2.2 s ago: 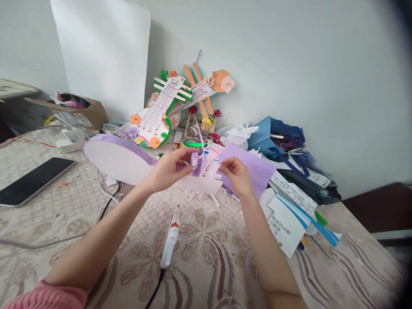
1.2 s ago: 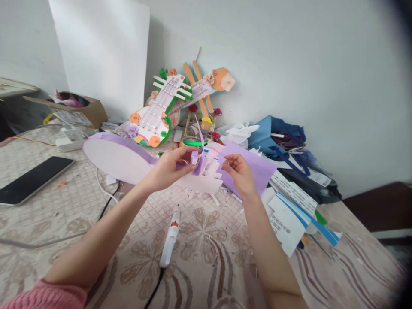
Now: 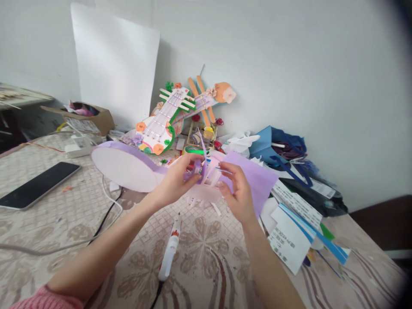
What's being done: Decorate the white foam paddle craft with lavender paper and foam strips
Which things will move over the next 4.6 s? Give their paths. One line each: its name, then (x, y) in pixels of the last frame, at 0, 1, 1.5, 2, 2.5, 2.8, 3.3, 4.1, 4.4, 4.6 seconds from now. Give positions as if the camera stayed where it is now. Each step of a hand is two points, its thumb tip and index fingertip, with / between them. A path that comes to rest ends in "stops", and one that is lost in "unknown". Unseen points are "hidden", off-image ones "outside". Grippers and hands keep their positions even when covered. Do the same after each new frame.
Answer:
white hot glue gun: (172, 246) (172, 246) (172, 246) (172, 246) (172, 246) (172, 246) (172, 246) (191, 259) (219, 258) (253, 257)
left hand: (198, 175)/(204, 160) (197, 175)/(209, 159) (200, 176)/(208, 175) (200, 176)/(213, 157) (202, 177)/(218, 160) (208, 183)/(211, 154) (211, 179)/(212, 161) (210, 178)/(210, 163) stops
right hand: (219, 182)/(220, 165) (216, 187)/(212, 168) (212, 188)/(210, 167) (213, 187)/(210, 167) (214, 186)/(211, 169) (226, 184)/(222, 169) (183, 260)/(183, 254) (180, 271)/(179, 256) unknown

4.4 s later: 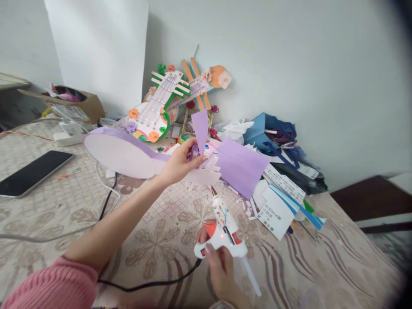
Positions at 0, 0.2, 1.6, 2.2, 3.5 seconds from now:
white foam paddle craft with lavender paper edging: (149, 164) (151, 163) (156, 157) (160, 157) (160, 158)
white hot glue gun: (215, 228) (246, 223) (253, 141) (258, 143) (252, 140)
left hand: (207, 158)/(206, 146) (207, 157)/(206, 146) (208, 156)/(209, 141) (207, 149)/(201, 155) (206, 150)/(205, 149)

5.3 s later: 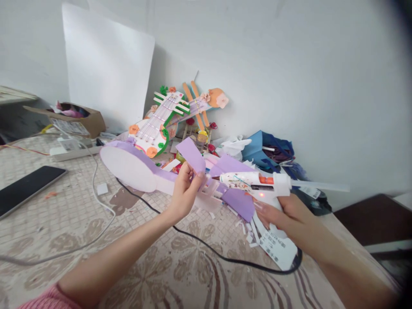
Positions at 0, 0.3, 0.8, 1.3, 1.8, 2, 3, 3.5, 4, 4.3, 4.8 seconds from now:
white hot glue gun: (259, 186) (256, 222) (218, 249) (224, 245) (218, 254) (220, 253) (225, 264) (227, 265) (230, 266) stops
left hand: (202, 171)/(201, 174) (202, 172)/(200, 175) (203, 171)/(199, 176) (201, 174)/(196, 176) (206, 180)/(197, 173) (207, 181)/(196, 173) (207, 186)/(196, 170) (210, 186)/(198, 166) (208, 180)/(203, 168) (207, 182)/(208, 171) (208, 184)/(201, 166)
right hand: (251, 201)/(269, 226) (246, 231)/(240, 228) (211, 255)/(209, 247) (221, 270)/(216, 248) (216, 273)/(214, 261) (216, 276)/(215, 266) (230, 282)/(224, 272) (228, 283)/(232, 296) unknown

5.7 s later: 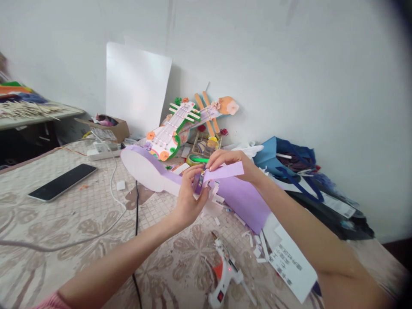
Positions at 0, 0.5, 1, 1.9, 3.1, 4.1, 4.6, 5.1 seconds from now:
white foam paddle craft with lavender paper edging: (167, 182) (166, 181) (166, 181) (166, 182) (168, 180) (159, 188) (156, 192) (161, 189)
left hand: (207, 187)/(203, 172) (206, 187)/(206, 174) (207, 188)/(205, 174) (205, 187)/(210, 179) (200, 185)/(195, 163) (171, 214)/(176, 196) (145, 219)/(157, 199) (154, 207)/(164, 193)
right hand: (216, 177)/(212, 173) (217, 175)/(211, 172) (218, 178)/(210, 174) (216, 179)/(212, 170) (214, 175)/(205, 165) (183, 210)/(170, 197) (165, 218)/(158, 200) (167, 211)/(162, 196)

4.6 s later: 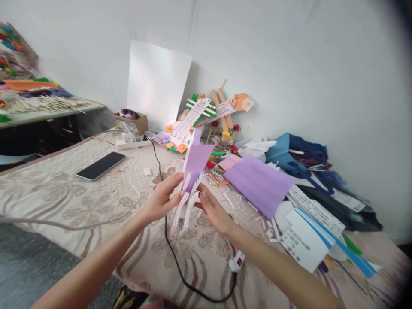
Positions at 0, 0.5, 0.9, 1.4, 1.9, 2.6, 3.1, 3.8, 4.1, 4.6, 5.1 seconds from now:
white foam paddle craft with lavender paper edging: (191, 172) (192, 170) (196, 165) (192, 164) (193, 164) stops
left hand: (184, 192)/(192, 177) (187, 185)/(194, 174) (192, 176)/(198, 167) (190, 167)/(188, 155) (196, 171)/(191, 155) (196, 170)/(192, 156) (196, 169)/(193, 156) (196, 170)/(193, 157) stops
right hand: (201, 191)/(189, 179) (200, 187)/(191, 178) (208, 174)/(201, 171) (202, 169)/(205, 165) (204, 158)/(203, 158) (203, 159)/(200, 160) (204, 155)/(202, 157) (202, 157)/(200, 159) (202, 157)/(200, 159) (204, 158)/(205, 162) (207, 161)/(204, 164)

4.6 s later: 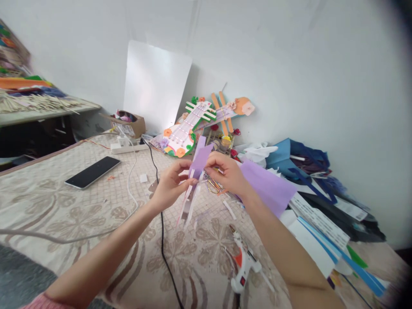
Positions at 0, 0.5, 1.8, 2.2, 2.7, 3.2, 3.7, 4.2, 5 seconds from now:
left hand: (197, 181)/(194, 168) (198, 182)/(196, 169) (191, 177)/(198, 171) stops
right hand: (206, 169)/(206, 173) (209, 173)/(206, 176) (212, 183)/(198, 174) (211, 178)/(201, 174) (208, 181)/(197, 176) (212, 181)/(200, 174) (224, 167)/(219, 167) (228, 171)/(226, 179) (216, 188)/(203, 175)

